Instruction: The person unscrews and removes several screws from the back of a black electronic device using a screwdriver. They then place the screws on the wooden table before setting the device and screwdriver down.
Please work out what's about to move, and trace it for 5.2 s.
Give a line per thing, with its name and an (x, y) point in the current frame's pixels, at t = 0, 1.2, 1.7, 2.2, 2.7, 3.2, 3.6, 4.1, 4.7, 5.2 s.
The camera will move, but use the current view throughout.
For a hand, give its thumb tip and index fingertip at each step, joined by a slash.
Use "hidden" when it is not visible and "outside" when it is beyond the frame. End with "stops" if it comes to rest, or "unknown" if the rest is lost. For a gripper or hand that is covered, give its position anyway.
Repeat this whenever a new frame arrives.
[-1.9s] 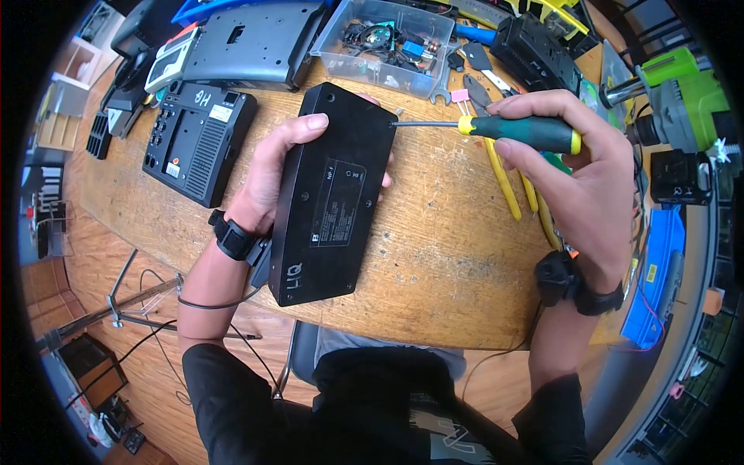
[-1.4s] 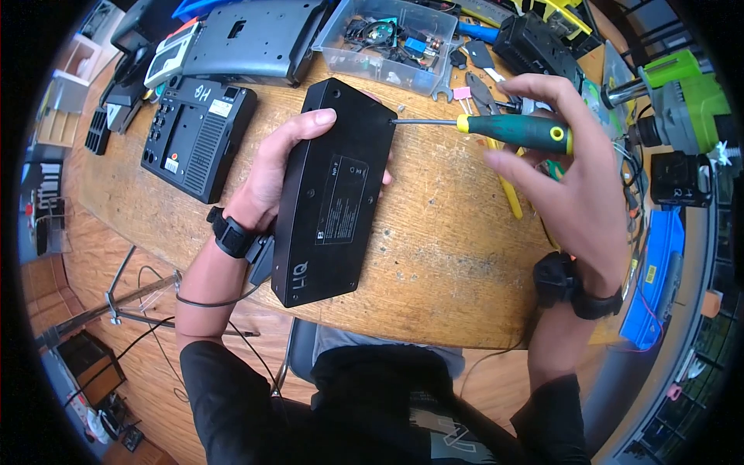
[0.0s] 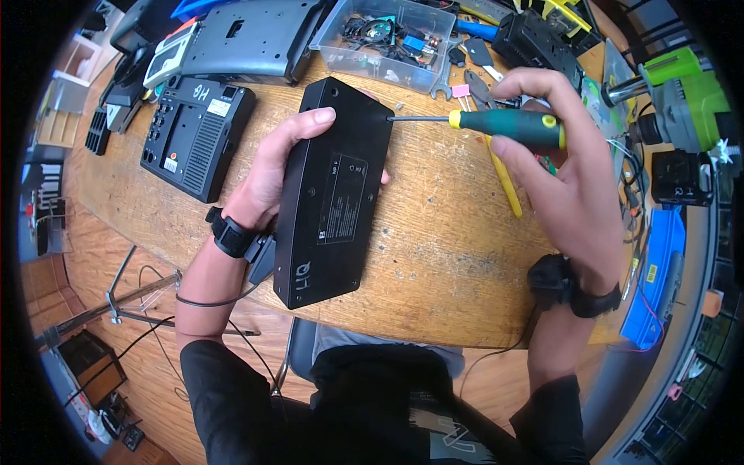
black rectangular electronic device: (334, 192) (336, 193) (338, 192) (337, 196) (352, 202) (340, 205) (338, 205) (339, 198) (340, 190) (335, 190)
green and yellow screwdriver: (488, 122) (489, 126) (490, 129) (497, 130) (502, 142) (499, 140) (528, 129) (518, 127) (507, 124) (495, 137)
small black screw: (298, 299) (299, 301) (301, 301) (299, 303) (311, 309) (300, 313) (295, 309) (298, 303) (305, 295) (301, 295)
small black screw: (355, 282) (356, 283) (363, 284) (367, 284) (377, 292) (368, 295) (361, 294) (365, 288) (369, 278) (366, 275)
small black screw: (371, 198) (372, 199) (378, 195) (378, 198) (389, 207) (380, 211) (377, 210) (379, 205) (378, 198) (374, 194)
small black screw: (388, 119) (391, 119) (396, 116) (417, 122) (449, 136) (420, 135) (404, 129) (429, 127) (430, 121) (392, 115)
left hand: (327, 105)/(376, 126) (327, 108)/(376, 120) (331, 104)/(378, 111) (321, 98)/(381, 105) (347, 120)/(401, 110) (322, 121)/(391, 111) (327, 111)/(391, 109) (325, 107)/(390, 107) (315, 101)/(385, 102) (312, 93)/(381, 98)
right hand: (495, 141)/(504, 87) (498, 141)/(506, 102) (493, 145)/(506, 114) (500, 140)/(511, 114) (497, 149)/(517, 130) (491, 138)/(508, 127) (520, 126)/(529, 124) (512, 120)/(519, 122) (504, 117)/(519, 130) (486, 129)/(502, 129)

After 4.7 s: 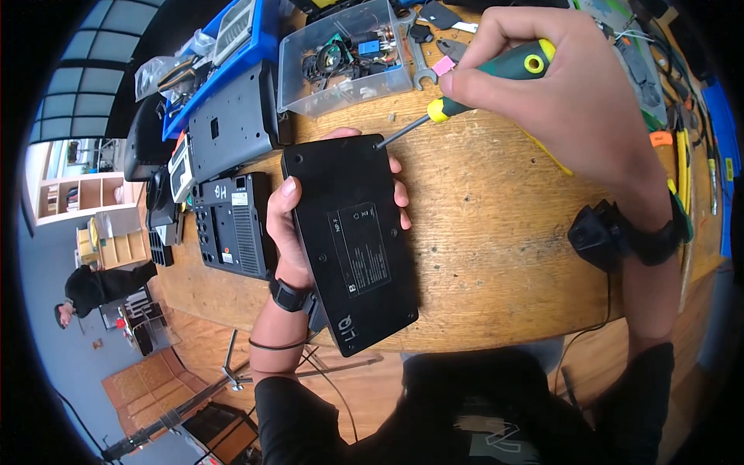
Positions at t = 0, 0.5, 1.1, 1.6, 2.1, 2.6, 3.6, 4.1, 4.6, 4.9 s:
black rectangular electronic device: (352, 241) (350, 241) (344, 239) (341, 240) (337, 231) (341, 227) (342, 229) (337, 233) (350, 231) (349, 233)
green and yellow screwdriver: (470, 92) (452, 124) (410, 177) (424, 234) (400, 347) (378, 368) (394, 371) (389, 374) (389, 380) (402, 386)
small black screw: (350, 349) (351, 347) (347, 345) (352, 344) (349, 323) (314, 336) (323, 335) (322, 336) (325, 341) (335, 340)
small black screw: (412, 315) (409, 311) (399, 312) (399, 312) (394, 301) (398, 300) (398, 301) (391, 305) (401, 307) (401, 310)
small black screw: (394, 231) (390, 228) (383, 227) (378, 226) (367, 213) (370, 214) (371, 215) (364, 220) (378, 222) (375, 223)
small black screw: (378, 145) (369, 141) (358, 144) (345, 144) (328, 145) (326, 145) (328, 150) (323, 159) (334, 152) (329, 156)
left hand: (282, 178)/(359, 131) (278, 171)/(355, 127) (271, 163)/(345, 121) (280, 178)/(364, 140) (274, 169)/(349, 137) (274, 175)/(347, 136) (277, 175)/(348, 138) (282, 170)/(339, 156) (298, 179)/(354, 153) (298, 180)/(353, 159)
right hand: (458, 88)/(492, 89) (433, 123)/(458, 107) (420, 204)/(405, 161) (423, 259)/(414, 214) (413, 361)/(385, 331) (389, 386)/(364, 361) (418, 395)/(369, 374) (409, 400)/(368, 377) (411, 399)/(372, 373) (430, 410)/(385, 396)

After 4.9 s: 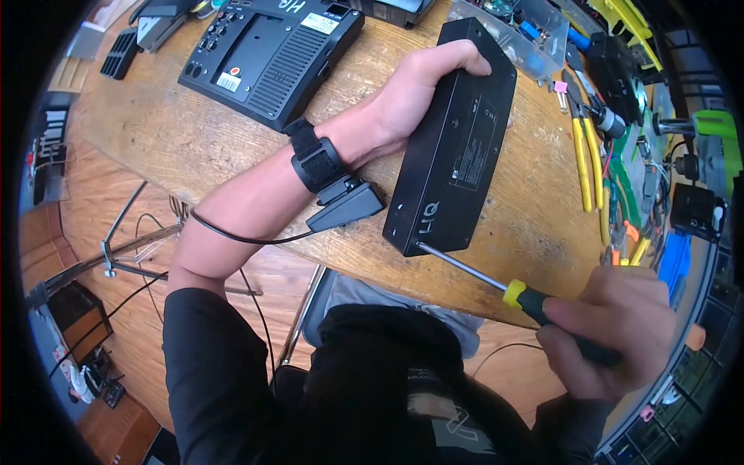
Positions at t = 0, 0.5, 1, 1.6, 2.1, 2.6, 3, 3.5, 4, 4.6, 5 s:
black rectangular electronic device: (455, 139) (454, 141) (454, 140) (455, 142) (456, 143) (456, 144) (457, 144) (457, 144) (460, 146) (464, 150) (464, 160)
green and yellow screwdriver: (541, 308) (539, 304) (537, 318) (542, 314) (549, 309) (550, 313) (555, 308) (547, 308) (528, 264) (469, 256) (453, 274)
small black screw: (418, 244) (415, 250) (415, 253) (416, 256) (424, 254) (426, 257) (429, 258) (434, 254) (440, 250) (438, 265) (493, 220)
small black screw: (496, 149) hidden hidden hidden hidden hidden hidden hidden hidden hidden (503, 169)
small black screw: (511, 73) hidden hidden hidden hidden hidden hidden hidden hidden hidden (527, 95)
left hand: (483, 63)/(503, 89) (484, 64)/(504, 89) (484, 65)/(502, 86) (484, 65)/(501, 87) (486, 67)/(503, 87) (485, 68)/(504, 91) (486, 67)/(503, 88) (487, 67)/(505, 89) (488, 68)/(505, 95) (492, 80)/(502, 96) (492, 98)/(501, 104)
right hand: (543, 341)/(554, 311) (531, 323)/(564, 300) (521, 352)/(541, 330) (547, 346)/(579, 296) (556, 345)/(594, 287) (537, 353)/(584, 294) (551, 332)/(587, 285) (550, 318)/(559, 287) (486, 273)/(513, 265) (435, 271)/(454, 254) (438, 286)/(460, 266)

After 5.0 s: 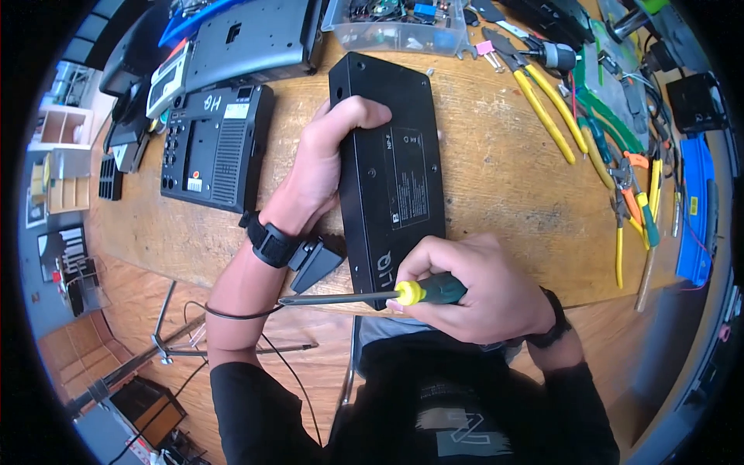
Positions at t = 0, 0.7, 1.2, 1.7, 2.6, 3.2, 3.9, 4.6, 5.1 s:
black rectangular electronic device: (391, 177) (386, 167) (372, 155) (369, 158) stops
green and yellow screwdriver: (407, 293) (517, 129) (580, 158) (537, 220) (530, 243) (527, 246) (530, 233) (536, 233) (534, 242)
small black screw: (441, 224) (499, 141) stops
small black screw: hidden (444, 251) (428, 235) (427, 235) (428, 232) (427, 236) stops
small black screw: (435, 167) (428, 155) (411, 137) stops
small black screw: (424, 81) (419, 70) (399, 58) (397, 60) (396, 63) stops
left hand: (377, 109)/(413, 102) (366, 86)/(408, 87) (345, 73)/(390, 74) (341, 73)/(393, 76) (345, 71)/(393, 78) (334, 72)/(390, 81) stops
right hand: (397, 308)/(410, 284) (509, 146)/(523, 143) (592, 179)/(589, 143) (540, 220)/(551, 204) (533, 272)/(553, 235) (539, 270)/(546, 226) (550, 257)/(553, 195) (551, 257)/(553, 202) (551, 270)/(552, 214)

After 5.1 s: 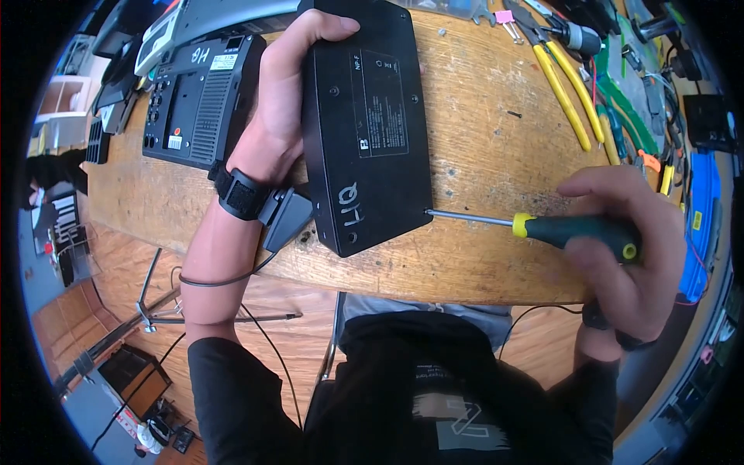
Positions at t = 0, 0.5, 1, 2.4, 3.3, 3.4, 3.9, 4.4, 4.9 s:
green and yellow screwdriver: (550, 229) (551, 226) (550, 224) (449, 196) (430, 200) (429, 195) (426, 237) (535, 95) (565, 83)
small black screw: (429, 212) (427, 213) (427, 213) (434, 211) hidden hidden hidden (524, 105) (523, 109)
small black screw: (415, 99) hidden hidden (417, 97) (419, 113) (421, 111) (421, 114) (422, 121) (427, 118)
small black screw: (403, 15) hidden hidden (406, 14) (413, 23) (413, 22) (418, 25) (427, 28) (433, 28)
right hand: (565, 264)/(574, 199) (571, 257)/(579, 189) (567, 260)/(576, 192) (445, 220)/(453, 203) (451, 231)/(457, 215) (449, 230)/(456, 214) (449, 248)/(453, 218) (537, 118)/(541, 113) (558, 106)/(558, 103)

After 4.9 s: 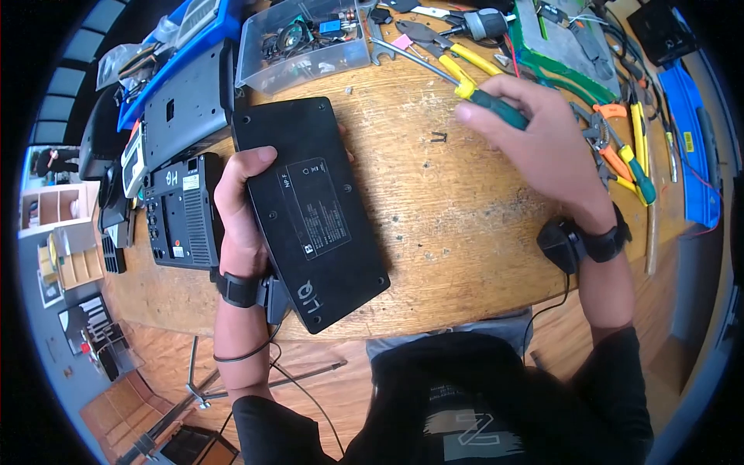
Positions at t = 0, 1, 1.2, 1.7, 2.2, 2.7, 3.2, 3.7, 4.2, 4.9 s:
green and yellow screwdriver: (465, 90) (458, 165) (459, 167) (459, 163) (453, 159) (451, 165) (452, 161) (449, 157) (451, 157) (456, 159)
left hand: (260, 144)/(322, 124) (262, 143)/(319, 129) (261, 147)/(314, 133) (263, 146)/(313, 133) (272, 144)/(311, 139) (271, 145)/(313, 136) stops
right hand: (462, 120)/(470, 111) (464, 162)/(467, 156) (465, 162)/(468, 156) (469, 157)/(466, 149) (466, 173)/(456, 148) (459, 168)/(460, 151) (468, 158)/(460, 117) (478, 171)/(459, 112) (470, 158)/(464, 109) (476, 165)/(458, 108)

